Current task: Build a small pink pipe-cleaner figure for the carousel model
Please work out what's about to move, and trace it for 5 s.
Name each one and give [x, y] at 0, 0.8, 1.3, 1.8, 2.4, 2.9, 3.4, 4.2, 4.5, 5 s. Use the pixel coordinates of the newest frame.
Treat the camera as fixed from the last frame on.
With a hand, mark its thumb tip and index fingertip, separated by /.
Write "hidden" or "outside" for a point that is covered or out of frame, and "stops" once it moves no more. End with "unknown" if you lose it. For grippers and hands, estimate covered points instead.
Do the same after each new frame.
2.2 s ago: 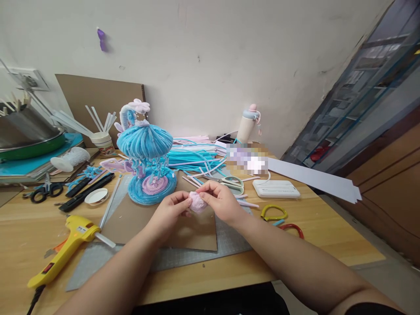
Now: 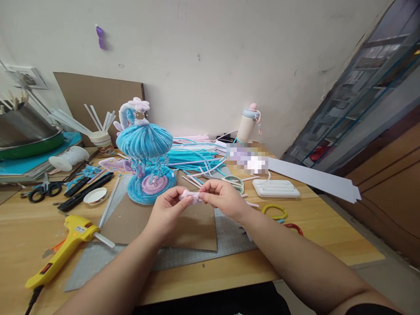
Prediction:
pink pipe-cleaner star: [192, 197] [192, 200] [191, 201] [200, 226] [194, 221] [188, 207] [189, 202] [192, 204] [193, 200] [190, 196]
left hand: [193, 197]/[190, 197] [190, 195]/[193, 197] [191, 193]/[195, 197] [202, 227]/[204, 231] [201, 221]/[199, 226] [193, 197]/[195, 202] [199, 205]/[200, 202] [191, 194]/[193, 195] [191, 194]/[193, 195] [193, 197]/[193, 194]
right hand: [198, 195]/[200, 195] [198, 202]/[201, 207] [197, 204]/[197, 212] [210, 233]/[213, 234] [201, 230]/[204, 227] [200, 203]/[204, 208] [199, 202]/[202, 208] [204, 200]/[195, 200] [200, 197]/[197, 198] [198, 194]/[199, 199]

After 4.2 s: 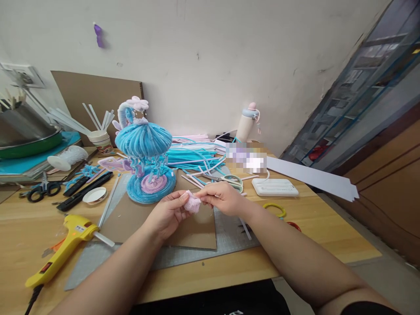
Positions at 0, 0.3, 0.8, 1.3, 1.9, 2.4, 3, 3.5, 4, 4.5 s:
pink pipe-cleaner star: [192, 203] [192, 199] [189, 195] [188, 194] [188, 194] [189, 201] [193, 217] [189, 213] [186, 212] [190, 206]
left hand: [191, 194]/[193, 194] [190, 193]/[192, 194] [192, 196]/[192, 193] [192, 195]/[192, 193] [188, 192]/[189, 190] [187, 191]/[190, 188] [200, 217]/[201, 215] [198, 211]/[194, 201] [194, 201]/[188, 193] [190, 195]/[194, 197]
right hand: [203, 199]/[194, 200] [199, 196]/[197, 197] [197, 193]/[199, 198] [199, 190]/[197, 194] [196, 194]/[194, 196] [196, 200]/[198, 203] [202, 225]/[200, 226] [196, 222]/[200, 221] [197, 216]/[196, 219] [207, 203]/[196, 207]

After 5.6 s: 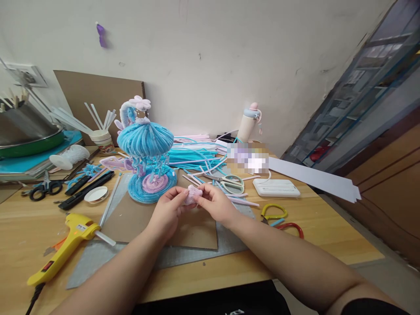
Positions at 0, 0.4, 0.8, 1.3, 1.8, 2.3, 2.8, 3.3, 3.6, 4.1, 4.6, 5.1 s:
pink pipe-cleaner star: [193, 195] [196, 195] [196, 199] [194, 200] [198, 198] [200, 195] [199, 200] [202, 200] [204, 204] stops
left hand: [190, 191]/[189, 195] [191, 196]/[190, 198] [195, 203]/[193, 203] [194, 203]/[191, 198] [193, 195]/[192, 190] [194, 195]/[194, 198] [193, 198]/[194, 200] [195, 199]/[195, 199] [191, 199]/[196, 204] [193, 201]/[199, 204] [195, 202]/[197, 207] [197, 202]/[199, 210]
right hand: [193, 197]/[194, 193] [201, 189]/[194, 193] [200, 194]/[192, 197] [197, 194]/[193, 200] [200, 186]/[192, 195] [196, 195]/[195, 195] [194, 197]/[193, 200] [196, 196]/[195, 199] [196, 199]/[196, 202] [198, 198]/[195, 200] [197, 205]/[198, 209] [198, 203]/[201, 205]

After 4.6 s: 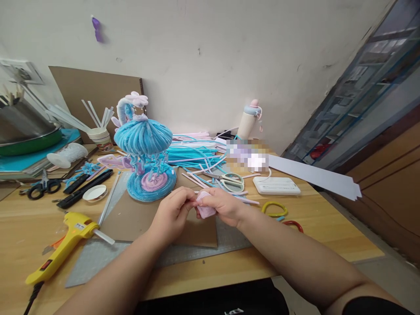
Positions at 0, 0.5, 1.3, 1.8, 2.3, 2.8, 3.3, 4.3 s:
pink pipe-cleaner star: [205, 205] [204, 202] [203, 201] [198, 193] [197, 193] [200, 200] stops
left hand: [194, 201]/[196, 206] [196, 201]/[198, 209] [200, 199]/[190, 211] [190, 191]/[186, 203] [194, 196]/[197, 193] [196, 199]/[193, 207] [192, 193]/[192, 205] [194, 195]/[193, 202]
right hand: [196, 203]/[197, 207] [197, 202]/[201, 203] [199, 205]/[203, 211] [195, 197]/[194, 192] [199, 188]/[196, 192] [198, 193]/[198, 197] [201, 184]/[196, 196] [200, 192]/[193, 199]

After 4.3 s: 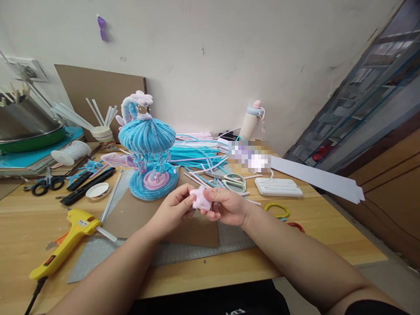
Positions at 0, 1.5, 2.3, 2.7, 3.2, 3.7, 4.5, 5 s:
pink pipe-cleaner star: [201, 199] [199, 199] [199, 191] [196, 194] stops
left hand: [197, 194]/[195, 201] [195, 190]/[191, 201] [197, 194]/[198, 193] [195, 193]/[194, 193] [198, 196]/[198, 195] [193, 192]/[194, 190] [192, 190]/[194, 188] [198, 195]/[193, 194]
right hand: [203, 192]/[195, 199] [199, 198]/[198, 199] [201, 189]/[198, 191] [199, 193]/[197, 192] [197, 195]/[197, 193] [196, 195]/[196, 188] [200, 190]/[200, 189] [196, 197]/[198, 195]

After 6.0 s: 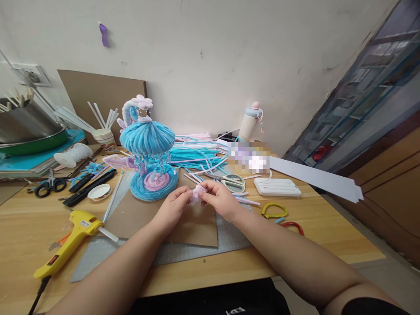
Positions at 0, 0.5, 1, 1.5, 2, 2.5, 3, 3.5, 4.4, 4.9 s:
pink pipe-cleaner star: [197, 194] [196, 196] [178, 189] [195, 193] [197, 198] [194, 193] [193, 195] [203, 206] [190, 214] [193, 199]
long pink pipe cleaner: hidden hidden [231, 201] [228, 196] [225, 193] [227, 197] [228, 188] [228, 192] [223, 190] [223, 190]
yellow hot glue gun: [75, 235] [75, 235] [75, 235] [75, 235] [75, 235] [75, 235] [75, 235] [75, 235] [75, 235] [84, 229]
left hand: [194, 191]/[188, 203] [193, 191]/[188, 202] [176, 182]/[176, 184] [196, 192]/[195, 192] [202, 202]/[198, 198] [197, 193]/[194, 187] [198, 197]/[193, 188] [202, 207]/[199, 204] [179, 223]/[179, 220] [110, 229]/[94, 221]
right hand: [197, 193]/[196, 193] [197, 192]/[196, 193] [212, 182]/[214, 184] [216, 179]/[211, 179] [212, 181]/[202, 177] [213, 184]/[201, 178] [211, 185]/[202, 187] [211, 196]/[199, 187] [191, 213]/[186, 212] [196, 197]/[188, 196]

